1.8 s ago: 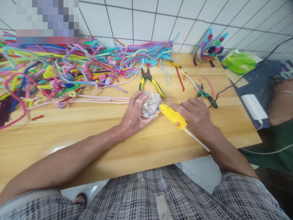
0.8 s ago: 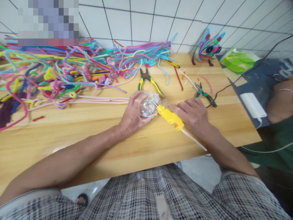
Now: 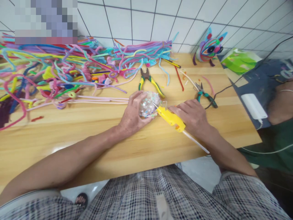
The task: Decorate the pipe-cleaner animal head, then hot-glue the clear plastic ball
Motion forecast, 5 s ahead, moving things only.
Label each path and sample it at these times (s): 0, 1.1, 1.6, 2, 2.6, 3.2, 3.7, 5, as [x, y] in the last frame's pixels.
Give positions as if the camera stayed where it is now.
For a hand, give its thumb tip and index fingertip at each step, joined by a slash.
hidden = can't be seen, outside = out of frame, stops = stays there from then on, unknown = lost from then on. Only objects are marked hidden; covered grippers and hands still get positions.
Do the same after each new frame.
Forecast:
yellow hot glue gun: [172, 119] [175, 110] [175, 113] [175, 111] [175, 112] [172, 114] [173, 112] [171, 115]
right hand: [172, 117]/[166, 108] [174, 110]/[171, 103] [175, 110]/[170, 106] [175, 110]/[171, 106] [174, 111]/[169, 107] [172, 115]/[168, 107] [173, 113]/[168, 106] [171, 115]/[168, 109]

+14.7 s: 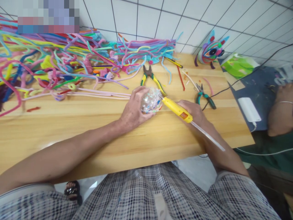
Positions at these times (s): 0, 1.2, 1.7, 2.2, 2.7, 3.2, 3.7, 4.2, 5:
right hand: [175, 110]/[172, 111] [176, 111]/[171, 110] [175, 111]/[172, 111] [174, 111]/[172, 112] [175, 111]/[170, 107] [173, 106]/[168, 100] [174, 105]/[169, 101] [175, 108]/[170, 105] [175, 107]/[171, 101]

